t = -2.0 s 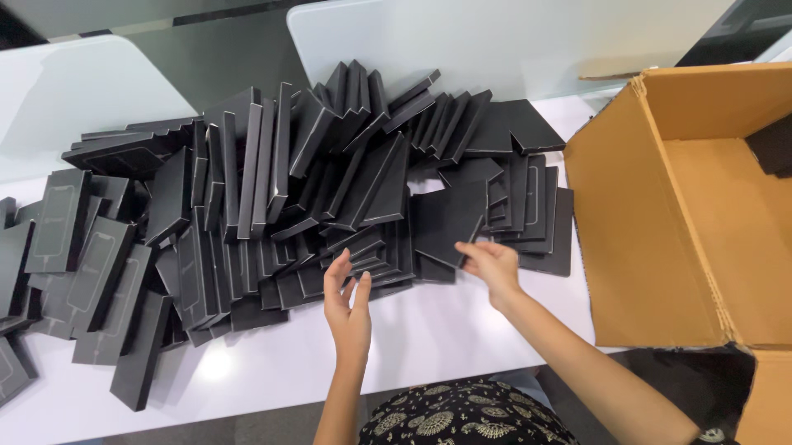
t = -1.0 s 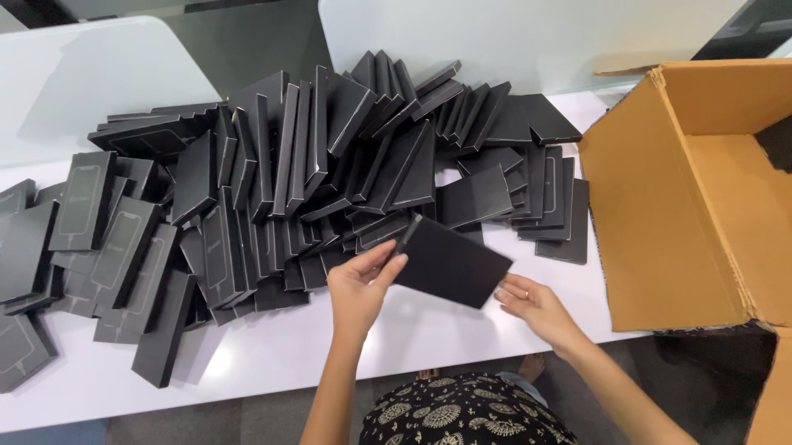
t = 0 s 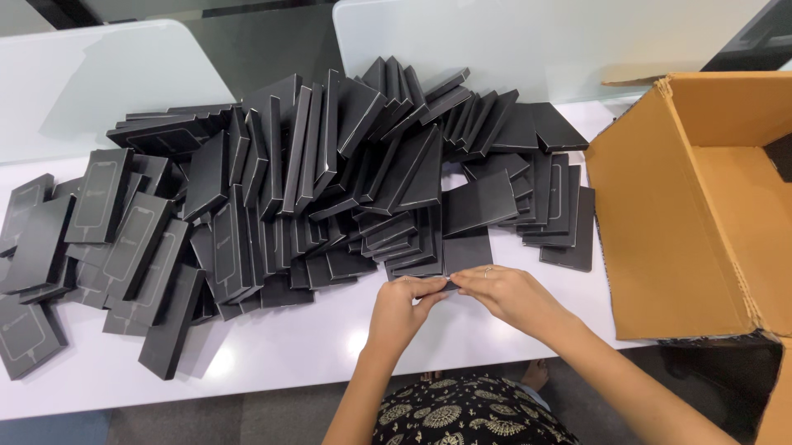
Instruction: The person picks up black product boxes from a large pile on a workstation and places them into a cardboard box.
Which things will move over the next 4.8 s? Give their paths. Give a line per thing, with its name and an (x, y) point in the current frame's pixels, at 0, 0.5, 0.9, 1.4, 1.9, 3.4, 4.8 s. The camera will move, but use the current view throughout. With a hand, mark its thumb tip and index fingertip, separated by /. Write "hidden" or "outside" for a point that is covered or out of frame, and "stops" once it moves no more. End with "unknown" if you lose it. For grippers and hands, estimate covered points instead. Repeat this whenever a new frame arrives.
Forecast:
flat black product box: (449, 286) (448, 288) (450, 287) (452, 284) (443, 288) (447, 273) (448, 260)
left hand: (445, 295)/(444, 279) (444, 295)/(444, 277) (444, 294)/(444, 276) (442, 285)/(442, 274) (437, 274)/(438, 278) (433, 271)/(433, 251) (417, 269)/(429, 264)
right hand: (467, 296)/(455, 279) (470, 295)/(455, 278) (465, 288)/(457, 277) (466, 282)/(458, 274) (464, 293)/(456, 277) (471, 268)/(455, 257) (487, 257)/(454, 234)

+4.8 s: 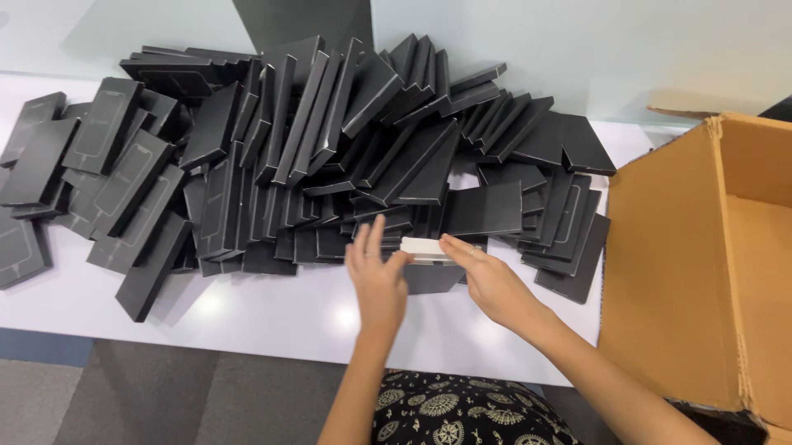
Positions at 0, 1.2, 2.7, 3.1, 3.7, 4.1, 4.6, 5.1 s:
flat black product box: (431, 265) (431, 273) (424, 284) stops
left hand: (397, 266)/(411, 264) (410, 291)/(440, 282) (410, 279)/(406, 256) (431, 285)/(418, 253) (423, 285)/(414, 256) (401, 273)/(405, 263) (404, 274)/(409, 266) (407, 283)/(411, 271)
right hand: (472, 270)/(443, 240) (472, 270)/(453, 249) (462, 280)/(451, 252) (462, 281)/(455, 248) (459, 279)/(447, 261) (457, 276)/(445, 267) (451, 279)/(444, 267) (455, 278)/(447, 275)

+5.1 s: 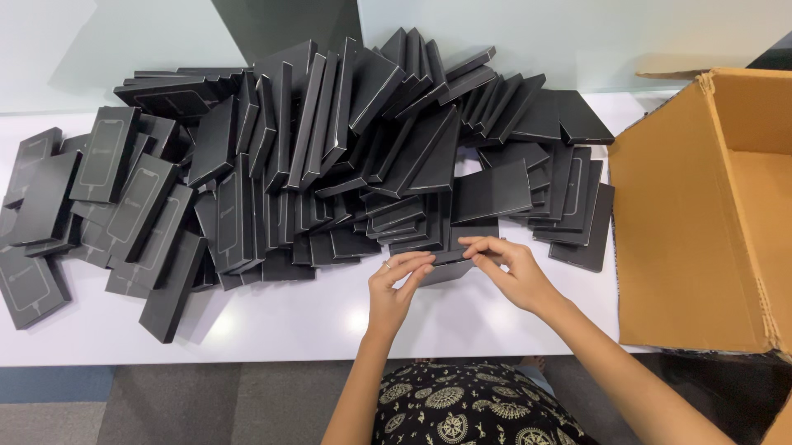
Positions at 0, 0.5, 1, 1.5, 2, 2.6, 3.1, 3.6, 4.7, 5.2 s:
flat black product box: (445, 266) (446, 268) (520, 192) (603, 153) outside outside outside outside stops
flat black product box: (491, 192) (491, 192) (491, 192) (491, 192) (491, 192) (491, 192) (491, 192) (491, 192) (511, 176) (537, 204)
left hand: (430, 269)/(431, 257) (393, 254)/(429, 255) (420, 213)/(433, 195) (556, 161)/(549, 148) (724, 150)/(683, 108) (703, 149)/(697, 100) (702, 144)/(702, 93) (678, 152)/(650, 135) (488, 217)/(478, 205) (500, 184)/(482, 173)
right hand: (476, 258)/(467, 257) (475, 274)/(470, 261) (610, 194)/(624, 168) (731, 160)/(757, 142) outside outside outside (755, 180)/(757, 169) (550, 196)/(546, 200) (590, 237)/(573, 245)

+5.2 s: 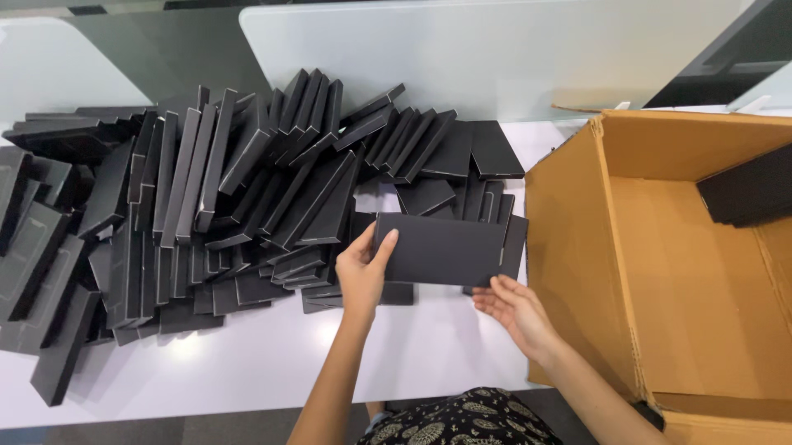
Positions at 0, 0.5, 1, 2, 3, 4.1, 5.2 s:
flat black product box: (438, 251) (362, 305) (322, 347) (324, 346) (316, 342) stops
left hand: (393, 236)/(382, 221) (374, 318)/(363, 288) (338, 358)/(332, 330) (318, 350)/(319, 336) (298, 314)/(308, 328) (287, 344)/(302, 312) (282, 353)/(304, 351)
right hand: (496, 279)/(484, 285) (417, 309)/(420, 274) (341, 355)/(335, 332) (348, 348)/(340, 330) (332, 326)/(331, 302) (347, 337)/(332, 317) (359, 328)/(344, 309)

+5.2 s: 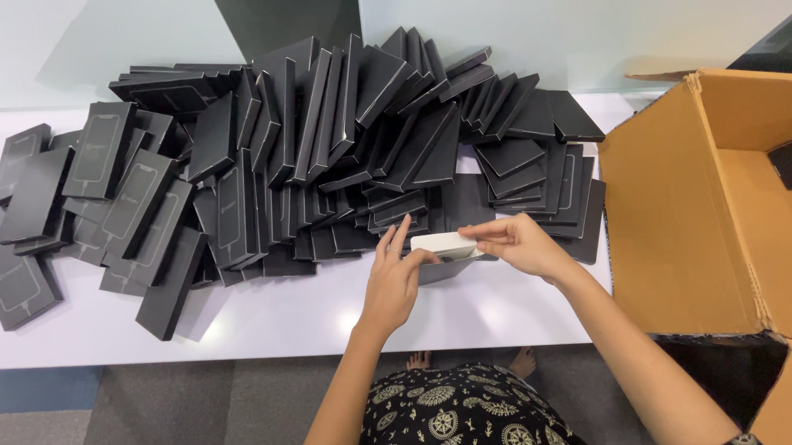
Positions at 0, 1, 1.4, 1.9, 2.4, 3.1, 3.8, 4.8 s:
left hand: (413, 264)/(433, 262) (416, 258)/(452, 267) (417, 260)/(451, 263) (402, 250)/(393, 221) (425, 258)/(413, 224) (449, 266)/(424, 226) (427, 256)/(429, 244) (430, 268)/(430, 255)
right hand: (480, 247)/(463, 231) (479, 242)/(465, 231) (489, 238)/(466, 230) (479, 250)/(466, 234) (477, 254)/(476, 213) (478, 256)/(468, 241) (475, 255)/(468, 244) (465, 269)/(472, 261)

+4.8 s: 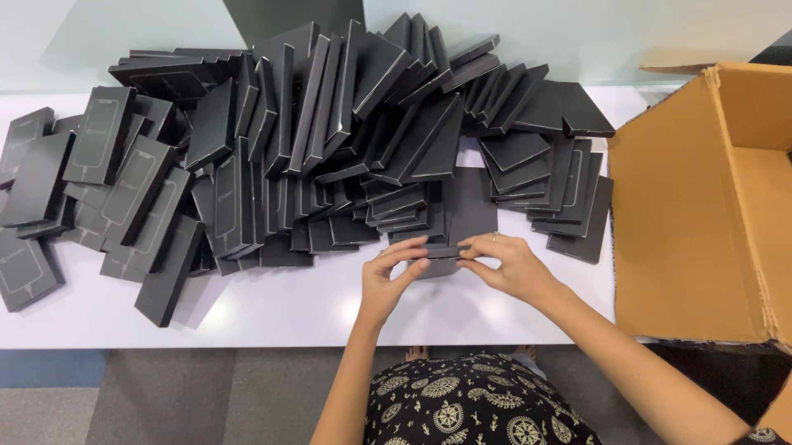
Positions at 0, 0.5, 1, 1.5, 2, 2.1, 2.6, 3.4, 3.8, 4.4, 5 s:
flat black product box: (441, 260) (513, 192) outside outside outside outside outside stops
flat black product box: (588, 205) (588, 205) (588, 205) (588, 205) (588, 205) (588, 205) (588, 205) (588, 205) (613, 179) (739, 101) (541, 198)
left hand: (425, 264)/(425, 250) (431, 204)/(439, 192) (558, 137)/(550, 131) (587, 122)/(575, 121) (578, 128)/(563, 134) (576, 127)/(560, 135) (568, 127)/(555, 130) (509, 164)/(500, 164) (491, 177)/(484, 175) (495, 169)/(498, 166) (438, 186)/(430, 173)
right hand: (461, 266)/(468, 257) (599, 193)/(616, 190) outside outside outside outside outside (577, 209)/(602, 187) (580, 232)/(584, 227) (730, 200)/(725, 181) (575, 227)/(562, 210)

